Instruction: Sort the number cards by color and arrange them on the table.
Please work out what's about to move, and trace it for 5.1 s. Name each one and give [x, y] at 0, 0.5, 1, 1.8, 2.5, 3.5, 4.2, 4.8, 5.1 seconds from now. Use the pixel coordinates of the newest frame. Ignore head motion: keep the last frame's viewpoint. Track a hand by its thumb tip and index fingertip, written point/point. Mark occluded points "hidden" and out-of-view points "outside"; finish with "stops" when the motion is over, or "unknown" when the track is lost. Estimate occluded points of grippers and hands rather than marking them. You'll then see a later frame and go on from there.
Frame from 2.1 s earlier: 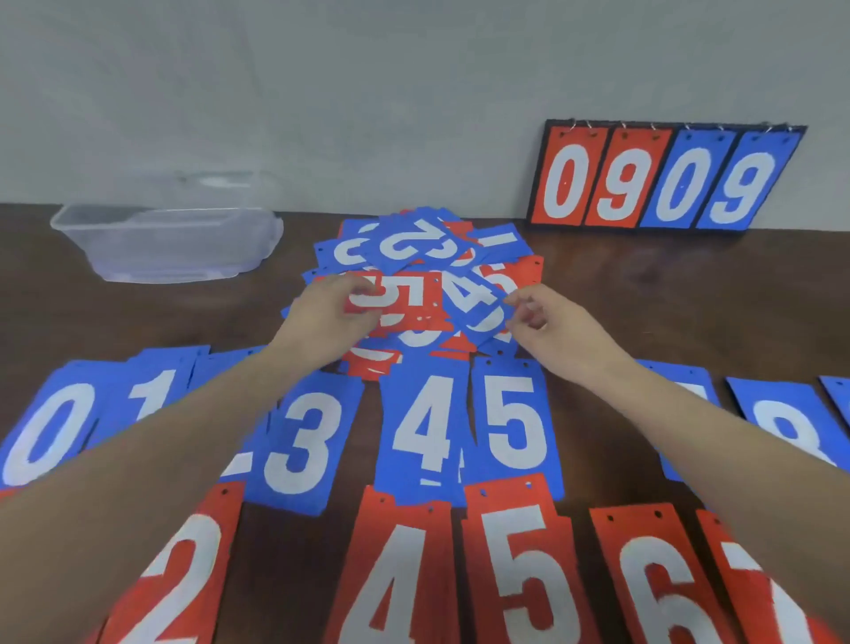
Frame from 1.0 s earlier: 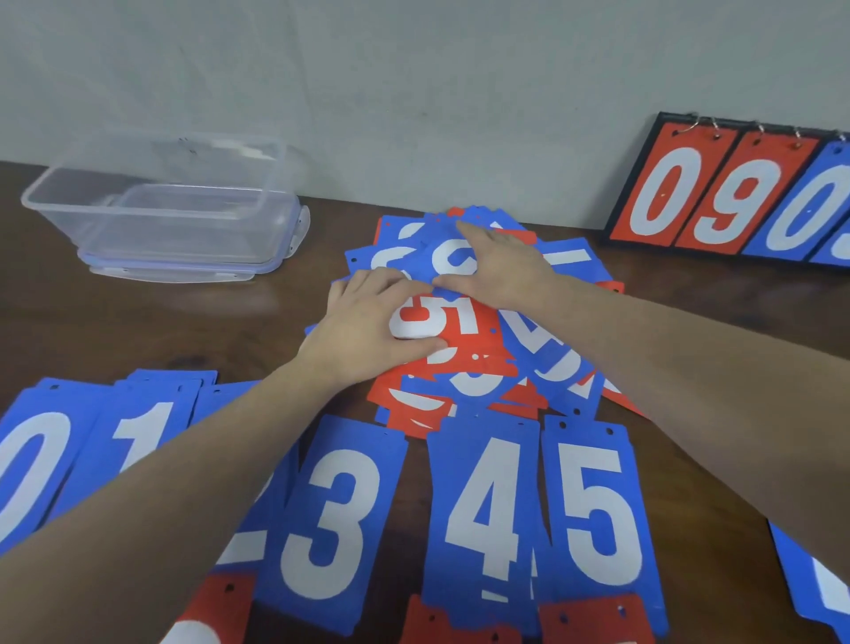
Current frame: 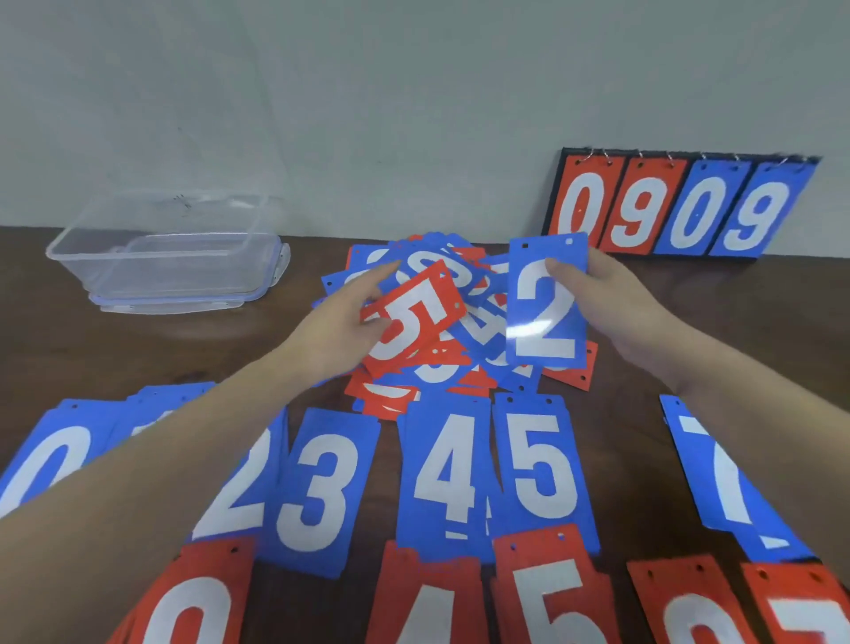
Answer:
red number 5 card: [409, 319] [443, 360] [443, 533] [71, 567] [97, 541] outside [572, 627] stops
blue number 2 card: [547, 303] [627, 404] [650, 495] [282, 465] [231, 472] stops
left hand: [385, 316]/[395, 260] [426, 381]/[420, 315] [433, 566]/[372, 446] [59, 594]/outside [56, 556]/outside [575, 583]/[573, 558] [452, 442]/[446, 422] [371, 346]/[340, 314] [366, 358]/[344, 319]
right hand: [549, 257]/[537, 259] [617, 368]/[619, 343] [629, 436]/[631, 386] [292, 426]/[302, 378] [255, 422]/[266, 370] [623, 426]/[624, 402] [581, 380]/[581, 364] [487, 312]/[479, 294] [464, 291]/[466, 265]

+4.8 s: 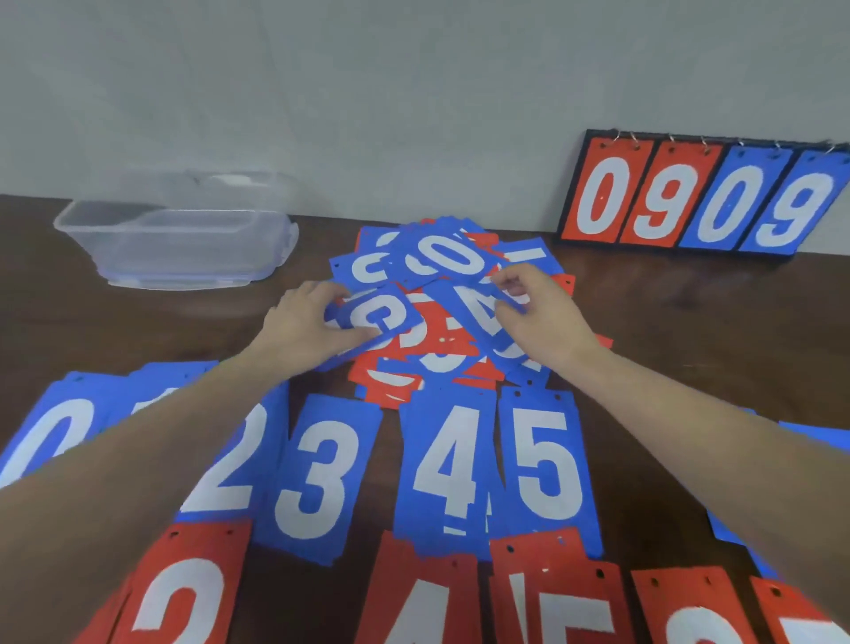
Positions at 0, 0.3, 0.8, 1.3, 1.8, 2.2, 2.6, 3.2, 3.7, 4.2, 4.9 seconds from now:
blue number 5 card: [372, 319] [363, 323] [358, 324] [353, 319] [423, 322] [481, 374] [505, 430] [394, 422] outside outside outside
blue number 0 card: [449, 254] [448, 254] [458, 253] [469, 253] [527, 294] [587, 390] [616, 426] [575, 408] [255, 423] [22, 427] [39, 452]
blue number 6 card: hidden hidden hidden hidden hidden hidden [520, 478] [434, 444] [18, 553] outside outside
left hand: [377, 332]/[347, 297] [370, 344]/[350, 303] [358, 336]/[347, 294] [345, 315]/[347, 281] [398, 314]/[413, 295] [455, 386]/[448, 352] [469, 445]/[460, 458] [343, 427]/[338, 421] outside outside outside
right hand: [499, 302]/[491, 282] [476, 278]/[479, 252] [452, 286]/[477, 230] [477, 287]/[491, 264] [555, 324]/[547, 321] [643, 426]/[633, 400] [690, 437]/[667, 441] [583, 463]/[602, 439] [276, 425]/[273, 421] [64, 410]/[74, 411] outside

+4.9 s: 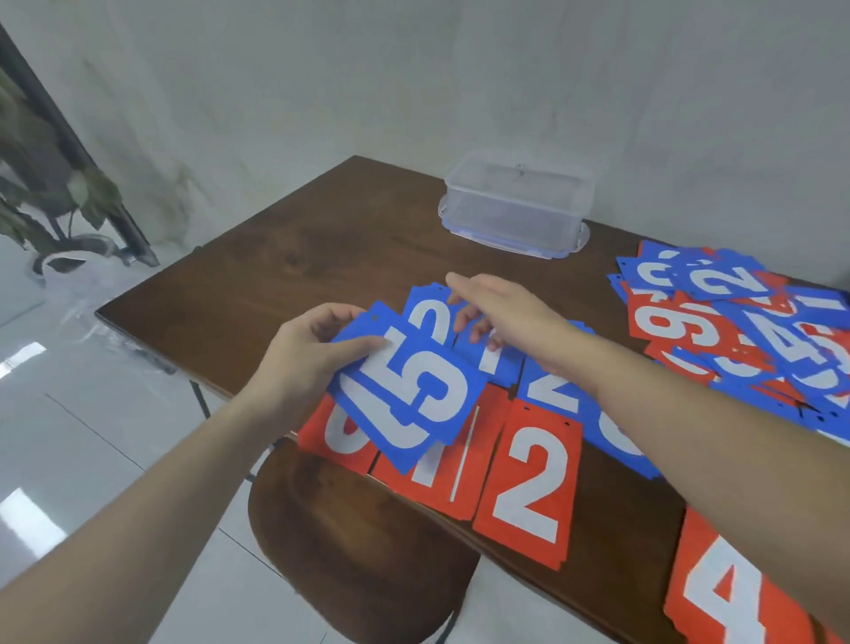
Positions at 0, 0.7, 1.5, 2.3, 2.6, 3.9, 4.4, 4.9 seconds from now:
blue number 5 card: [417, 373] [735, 423] outside outside stops
blue number 6 card: [381, 414] [622, 434] [722, 437] [831, 475] outside outside stops
left hand: [383, 334]/[372, 324] [634, 339]/[629, 344] [718, 353]/[728, 355] [804, 393]/[824, 377] outside [730, 342]/[717, 321] [695, 333]/[661, 296] [681, 334]/[657, 290]
right hand: [444, 278]/[448, 303] [735, 383]/[722, 374] outside outside outside outside [786, 322]/[775, 315] [697, 296]/[706, 250]

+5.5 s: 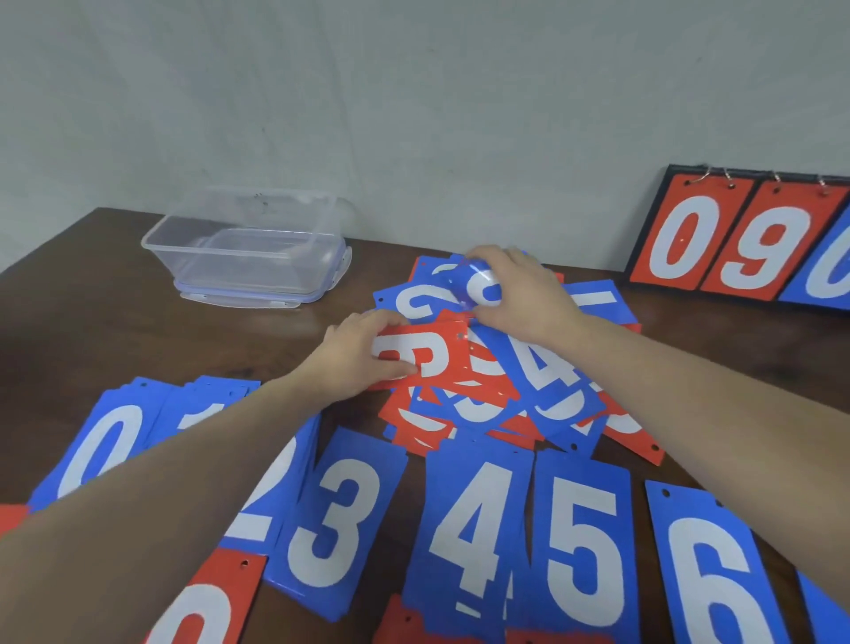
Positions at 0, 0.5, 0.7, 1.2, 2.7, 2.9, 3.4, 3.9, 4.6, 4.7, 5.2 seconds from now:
red number 6 card: [416, 353] [422, 338] [425, 386] [292, 491] [152, 530] [258, 538] outside outside stops
blue number 2 card: [486, 283] [542, 325] [540, 393] [512, 476] [262, 477] stops
left hand: [415, 359]/[406, 320] [404, 339]/[395, 317] [413, 395]/[406, 330] [286, 498]/[257, 403] [104, 506]/[102, 456] [211, 501]/[214, 463] outside/[660, 630] outside [451, 373]/[448, 346] [441, 350]/[437, 325] [430, 315]/[410, 291]
right hand: [472, 311]/[473, 259] [554, 291]/[540, 304] [558, 373]/[549, 353] [522, 448]/[532, 392] [357, 420]/[368, 389] [484, 454]/[489, 433] [803, 621]/[820, 626] outside [591, 387]/[590, 370] [568, 368]/[561, 346] [507, 307]/[508, 285]

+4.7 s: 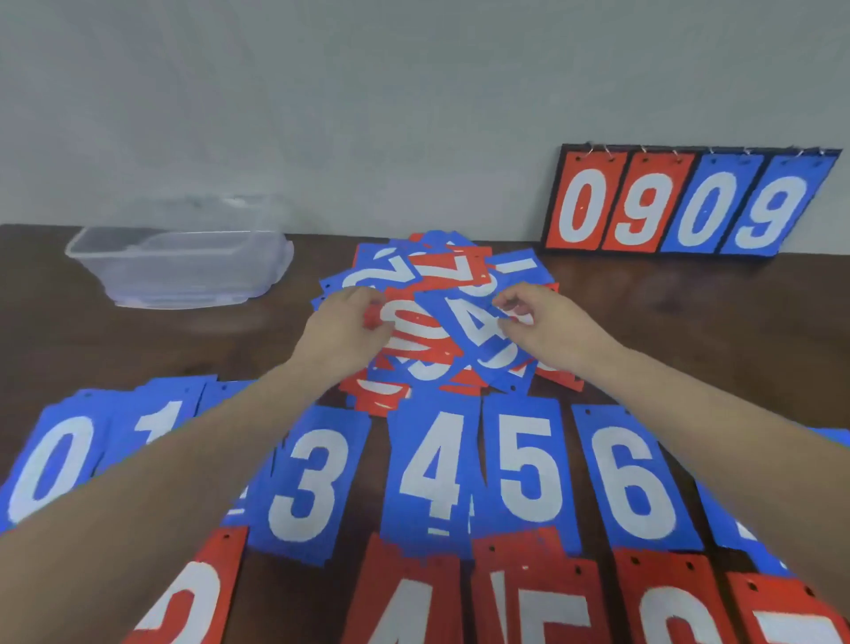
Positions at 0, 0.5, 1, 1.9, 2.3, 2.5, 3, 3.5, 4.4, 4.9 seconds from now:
blue number 2 card: [376, 275] [375, 277] [371, 273] [374, 273] [347, 264] [360, 280] [461, 366] [484, 502] [173, 478] [257, 436]
red number 7 card: [449, 268] [443, 269] [459, 272] [456, 279] [482, 283] [504, 316] [600, 393] [652, 458] [357, 472] [406, 471]
left hand: [389, 322]/[383, 301] [375, 295]/[355, 275] [337, 288]/[347, 266] [343, 285]/[346, 264] [324, 270]/[319, 256] [325, 270]/[329, 263] [431, 338]/[440, 328] [485, 459]/[476, 440] [132, 460]/[148, 427] [228, 424]/[238, 384]
right hand: [500, 322]/[492, 305] [445, 280]/[444, 261] [455, 285]/[470, 241] [462, 291]/[471, 272] [514, 281]/[484, 269] [533, 307]/[499, 305] [642, 371]/[610, 348] [681, 428]/[670, 403] [364, 439]/[339, 410] [414, 445]/[399, 407]

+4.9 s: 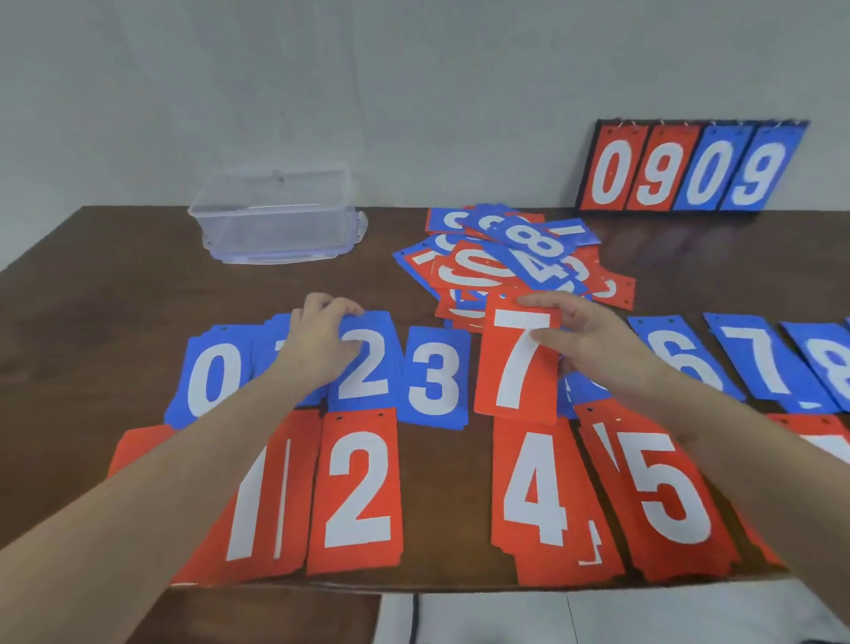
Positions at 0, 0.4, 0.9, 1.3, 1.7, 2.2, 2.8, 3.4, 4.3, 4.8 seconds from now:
blue number 2 card: [364, 363] [339, 350] stops
red number 7 card: [519, 356] [621, 369] outside [796, 478] [802, 464] stops
red number 0 card: [483, 263] [483, 263] [483, 263] [483, 263] [483, 263] [483, 263] [481, 264] [470, 277] [460, 254] [493, 267]
blue number 8 card: [534, 240] [534, 240] [534, 240] [534, 240] [534, 240] [534, 240] [529, 238] [550, 251] [593, 222] [632, 274]
left hand: [354, 342]/[357, 312] [467, 347]/[465, 324] [685, 403]/[676, 390] [671, 387]/[684, 375] [620, 356]/[613, 339] [480, 286]/[480, 266] [501, 269]/[476, 245] [484, 284]/[457, 247] [432, 224]/[430, 223] [468, 287]/[455, 272]
right hand: [531, 328]/[518, 299] [652, 352]/[643, 299] outside [844, 440]/[832, 400] [763, 353]/[749, 333] [610, 278]/[603, 269] [535, 256]/[525, 239] [543, 263]/[551, 218] [604, 219]/[606, 216] [651, 266]/[643, 266]

